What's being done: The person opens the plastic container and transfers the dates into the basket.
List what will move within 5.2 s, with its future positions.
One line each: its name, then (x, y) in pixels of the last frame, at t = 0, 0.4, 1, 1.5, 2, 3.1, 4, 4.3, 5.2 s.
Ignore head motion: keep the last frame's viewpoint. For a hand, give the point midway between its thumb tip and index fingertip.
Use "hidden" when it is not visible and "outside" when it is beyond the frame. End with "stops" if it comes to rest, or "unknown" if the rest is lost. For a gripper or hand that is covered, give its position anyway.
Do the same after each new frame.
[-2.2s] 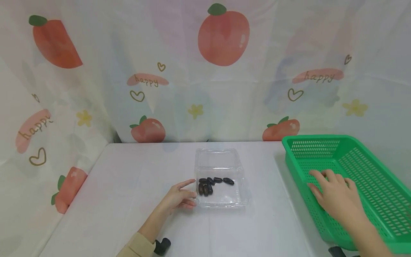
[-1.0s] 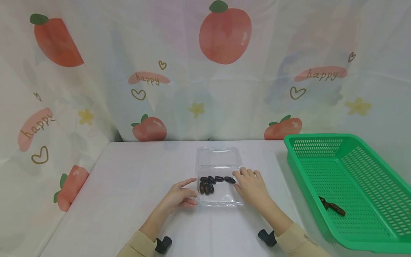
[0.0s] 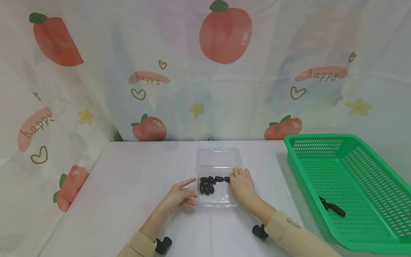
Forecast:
dark brown date: (228, 179) (228, 180) (226, 175) (244, 166) (278, 168) (356, 189) (363, 194) (357, 196) (359, 204)
right hand: (240, 180) (240, 180) (238, 177) (256, 170) (289, 172) (368, 196) (377, 200) (370, 201) (355, 188)

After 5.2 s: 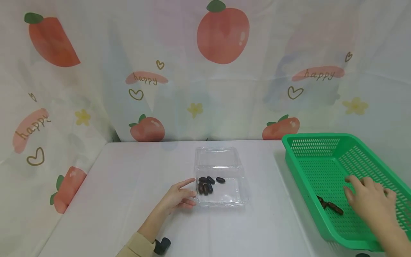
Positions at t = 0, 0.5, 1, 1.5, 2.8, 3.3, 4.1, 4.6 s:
dark brown date: (220, 180) (220, 180) (220, 180) (220, 180) (220, 180) (218, 178) (246, 168) (283, 173)
right hand: (352, 187) (312, 175) (263, 173) (233, 179) (228, 181) (227, 179) (256, 172) (291, 175)

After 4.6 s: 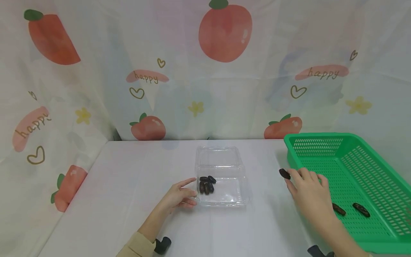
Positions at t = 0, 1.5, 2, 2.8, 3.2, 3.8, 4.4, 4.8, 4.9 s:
dark brown date: (285, 173) (355, 188) (350, 194) (343, 206) stops
right hand: (293, 176) (366, 193) (359, 197) (354, 189) (324, 177) (270, 176) (230, 178) (223, 179) (223, 179)

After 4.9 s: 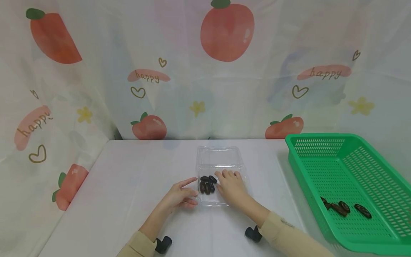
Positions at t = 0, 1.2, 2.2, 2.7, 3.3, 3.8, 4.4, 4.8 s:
dark brown date: (213, 179) (212, 179) (222, 173) (244, 174) (282, 174) (318, 176) (327, 182) (330, 186)
right hand: (223, 179) (222, 180) (233, 175) (255, 177) (291, 175) (325, 178) (333, 184) (337, 189)

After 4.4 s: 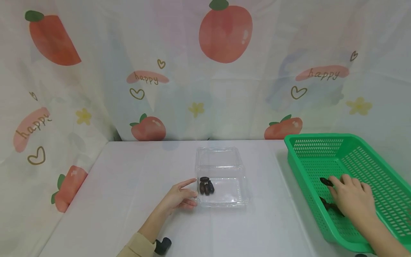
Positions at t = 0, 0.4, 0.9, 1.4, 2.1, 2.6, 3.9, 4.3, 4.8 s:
dark brown date: (326, 182) (329, 186) (327, 193) (331, 200) stops
right hand: (332, 184) (336, 190) (335, 192) (334, 188) (301, 176) (260, 177) (219, 185) (222, 185) (222, 183)

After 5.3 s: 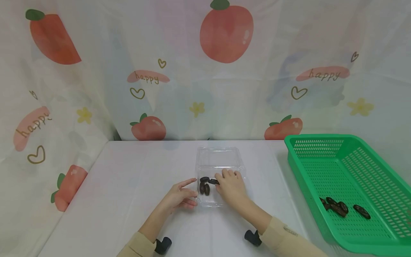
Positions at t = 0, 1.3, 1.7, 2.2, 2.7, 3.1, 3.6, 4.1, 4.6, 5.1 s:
dark brown date: (215, 181) (281, 169) (303, 173) (327, 178) (338, 183) (343, 188) (344, 195) stops
right hand: (224, 181) (291, 173) (313, 177) (335, 182) (348, 187) (354, 190) (353, 192) (353, 188) (334, 180) (301, 175)

